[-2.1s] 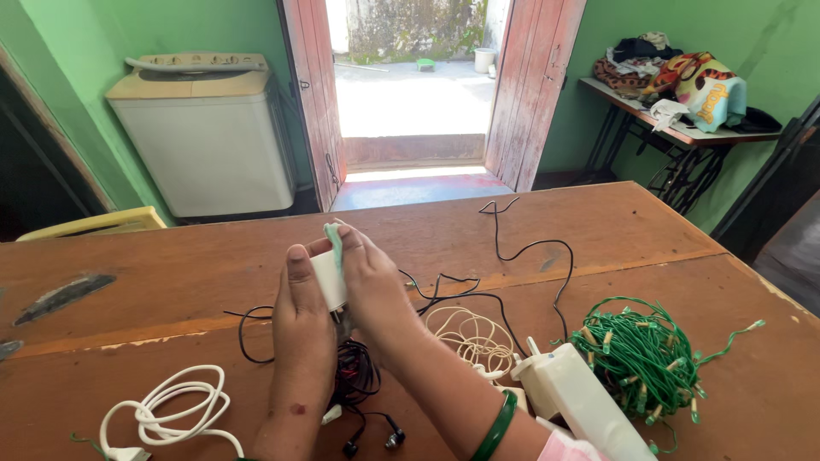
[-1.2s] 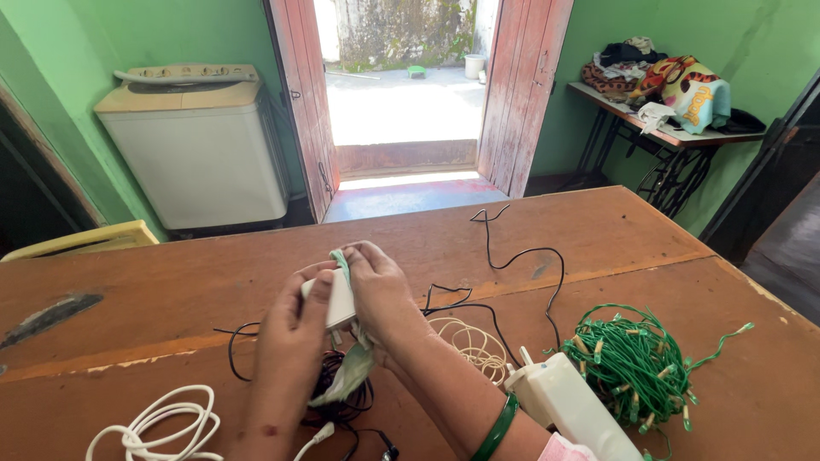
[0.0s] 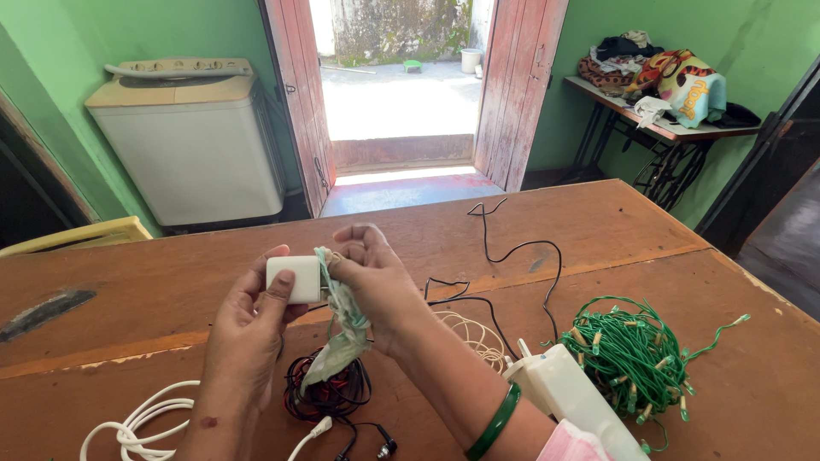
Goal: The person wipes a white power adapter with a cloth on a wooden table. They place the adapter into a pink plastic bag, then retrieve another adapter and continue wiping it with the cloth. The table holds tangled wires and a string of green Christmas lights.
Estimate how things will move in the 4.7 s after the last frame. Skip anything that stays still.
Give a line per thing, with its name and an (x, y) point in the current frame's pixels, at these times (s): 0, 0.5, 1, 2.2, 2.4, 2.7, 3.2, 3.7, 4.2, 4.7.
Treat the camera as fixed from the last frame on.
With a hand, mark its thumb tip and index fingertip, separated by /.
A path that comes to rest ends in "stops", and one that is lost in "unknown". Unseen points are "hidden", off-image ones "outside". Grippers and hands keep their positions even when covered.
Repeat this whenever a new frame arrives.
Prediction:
white power adapter: (293, 279) (277, 279) (282, 267) (265, 269) (265, 268) (278, 276) (265, 294) (266, 300) (251, 309) (250, 306)
pale green cloth: (341, 320) (283, 278) (321, 286) (303, 326) (304, 325) (314, 328) (305, 311) (304, 328) (292, 325) (291, 328)
left hand: (286, 269)/(288, 249) (248, 263)/(277, 257) (279, 273)/(265, 235) (254, 268)/(249, 242) (257, 270)/(250, 239) (276, 276)/(263, 242) (234, 268)/(264, 273) (233, 263)/(269, 289) (221, 276)/(252, 295) (226, 282)/(251, 297)
right hand: (322, 256)/(334, 238) (309, 289)/(267, 231) (323, 269)/(348, 248) (301, 274)/(320, 236) (306, 272)/(327, 241) (321, 274)/(326, 273) (293, 273)/(310, 223) (294, 288)/(307, 233) (275, 306)/(274, 220) (293, 279)/(298, 259)

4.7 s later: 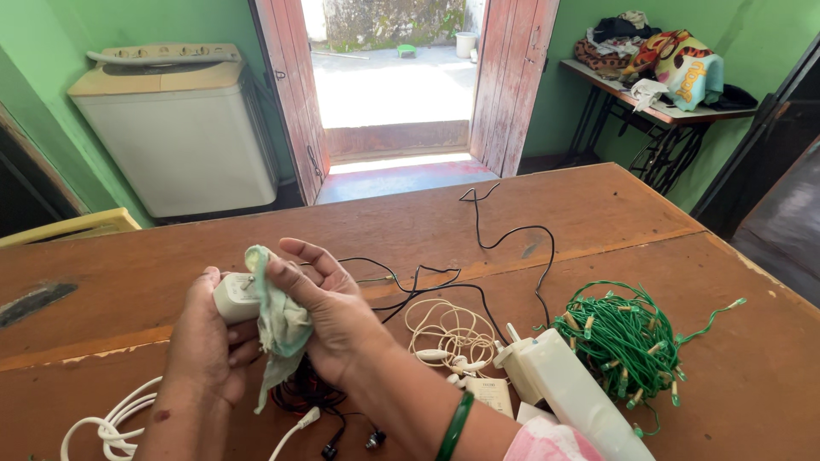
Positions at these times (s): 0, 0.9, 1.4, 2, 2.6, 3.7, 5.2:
white power adapter: (237, 296) (216, 301) (218, 303) (276, 275) (286, 257) hidden (283, 272)
pale green cloth: (279, 318) (261, 321) (264, 320) (311, 286) (308, 242) (259, 268) (298, 250)
left hand: (211, 271)/(238, 287) (222, 281)/(248, 280) (237, 281)/(272, 265) (257, 251)/(293, 256) (283, 267)/(303, 260) (216, 252)/(259, 227) (288, 259)/(298, 249)
right hand: (279, 267)/(286, 247) (252, 310)/(267, 212) (252, 328)/(260, 200) (298, 243)/(330, 208) (328, 234)/(321, 224) (261, 261)/(276, 227) (321, 243)/(304, 228)

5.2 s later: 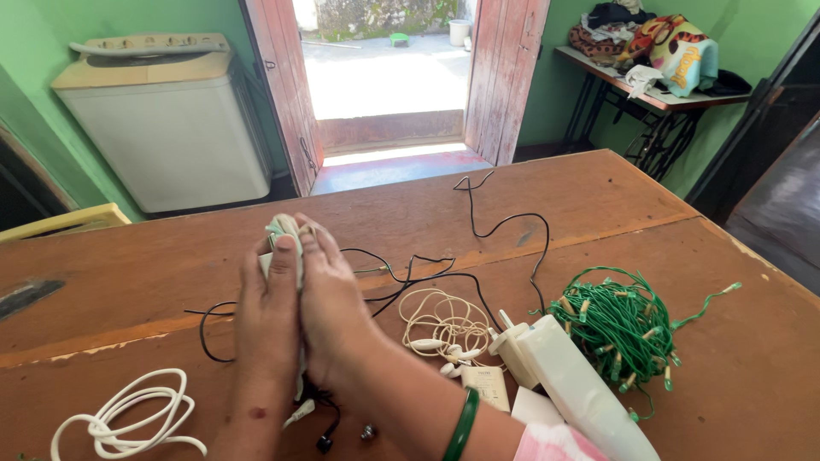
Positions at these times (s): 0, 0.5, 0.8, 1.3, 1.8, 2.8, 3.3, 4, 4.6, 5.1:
white power adapter: (272, 266) (238, 259) (299, 266) (280, 259) (264, 253) (272, 258) (293, 257) (316, 262) (292, 258) (305, 257)
pale green cloth: (287, 243) (258, 259) (302, 224) (309, 294) (302, 291) (303, 265) (317, 259) (335, 327) (298, 266) (310, 234)
left hand: (277, 253)/(287, 243) (212, 249)/(269, 243) (310, 245)/(304, 240) (278, 255)/(254, 225) (255, 250)/(239, 230) (274, 257)/(254, 237) (295, 257)/(283, 236) (310, 257)/(300, 248) (284, 254)/(304, 242) (305, 246)/(311, 235)
right hand: (310, 236)/(293, 221) (281, 252)/(270, 228) (318, 219)/(301, 205) (316, 248)/(316, 246) (304, 247)/(320, 226) (309, 248)/(321, 227) (329, 228)/(322, 217) (339, 230)/(323, 227) (308, 246)/(319, 219) (316, 232)/(327, 197)

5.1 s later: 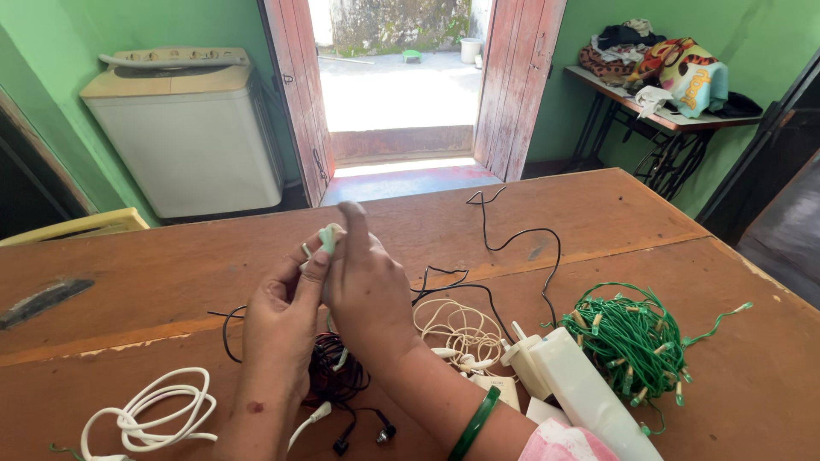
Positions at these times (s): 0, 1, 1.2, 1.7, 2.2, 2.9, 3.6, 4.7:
white power adapter: (322, 265) (332, 267) (329, 261) (328, 265) (320, 266) (275, 249) (253, 250) (211, 296)
pale green cloth: (329, 243) (348, 311) (345, 300) (353, 310) (346, 303) (277, 269) (246, 260) (284, 347)
left hand: (323, 255)/(328, 245) (343, 272)/(333, 254) (343, 269)/(330, 251) (351, 270)/(330, 247) (343, 269)/(321, 246) (274, 237)/(275, 234) (241, 239)/(286, 253) (174, 277)/(202, 257)
right hand: (335, 241)/(346, 208) (360, 244)/(343, 249) (362, 235)/(348, 234) (361, 250)/(347, 252) (352, 231)/(336, 235) (295, 259)/(280, 204) (246, 262)/(259, 227) (251, 273)/(272, 243)

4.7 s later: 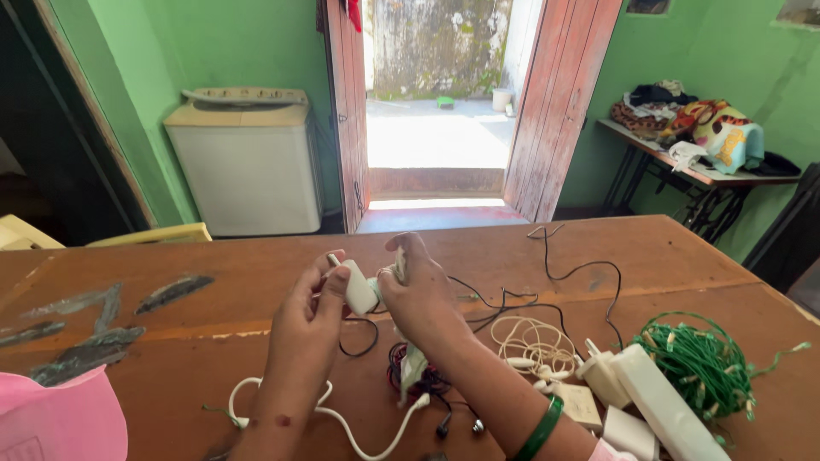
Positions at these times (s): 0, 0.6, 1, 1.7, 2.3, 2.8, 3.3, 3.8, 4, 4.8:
white power adapter: (357, 288) (343, 291) (277, 301) (47, 425) outside outside hidden hidden hidden hidden
pale green cloth: (407, 336) (332, 377) stops
pink plastic bag: (58, 420) (58, 420) (58, 420) (58, 420) outside outside outside outside outside outside
left hand: (341, 270)/(346, 258) (327, 271)/(336, 261) (248, 281)/(262, 279) outside/(38, 397) outside outside outside outside outside outside
right hand: (386, 273)/(396, 252) (347, 293)/(343, 270) (272, 326)/(268, 286) (37, 460)/(41, 424) outside outside outside outside outside outside

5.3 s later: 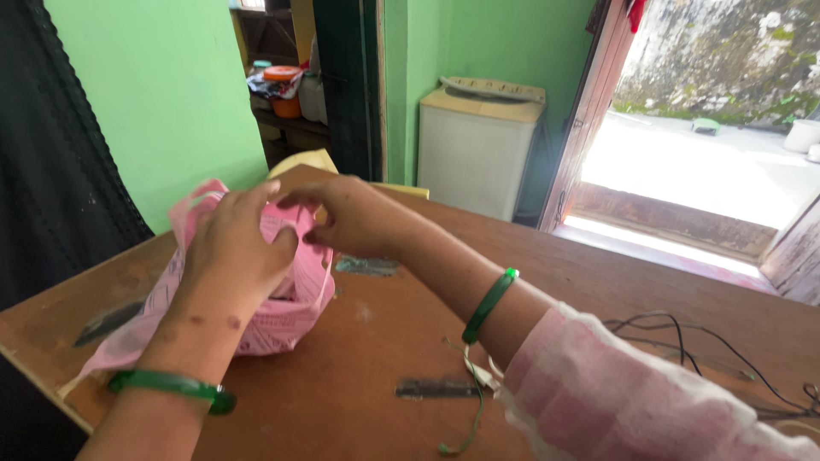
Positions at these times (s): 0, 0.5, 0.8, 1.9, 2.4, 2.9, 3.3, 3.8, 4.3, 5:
pale green cloth: (595, 369) (595, 369) (595, 369) (595, 369) (595, 369) (595, 369) (595, 369) (595, 369) (604, 388) (591, 377)
pink plastic bag: (224, 282) (226, 296) (428, 277) stops
cream power adapter: hidden hidden hidden outside outside outside outside outside (704, 318) (711, 299)
left hand: (288, 231)/(272, 181) (313, 220)/(295, 170) (344, 214)/(319, 190) (819, 369)/(793, 337) outside outside (792, 394)/(747, 346) (670, 341)/(659, 323) (619, 299)/(619, 279) (622, 284)/(625, 270)
right hand: (309, 238)/(276, 199) (311, 231)/(292, 190) (330, 239)/(302, 192) outside/(768, 355) outside outside (805, 456)/(783, 389) (726, 386)/(721, 317) (620, 406)/(619, 356) (611, 376)/(615, 360)

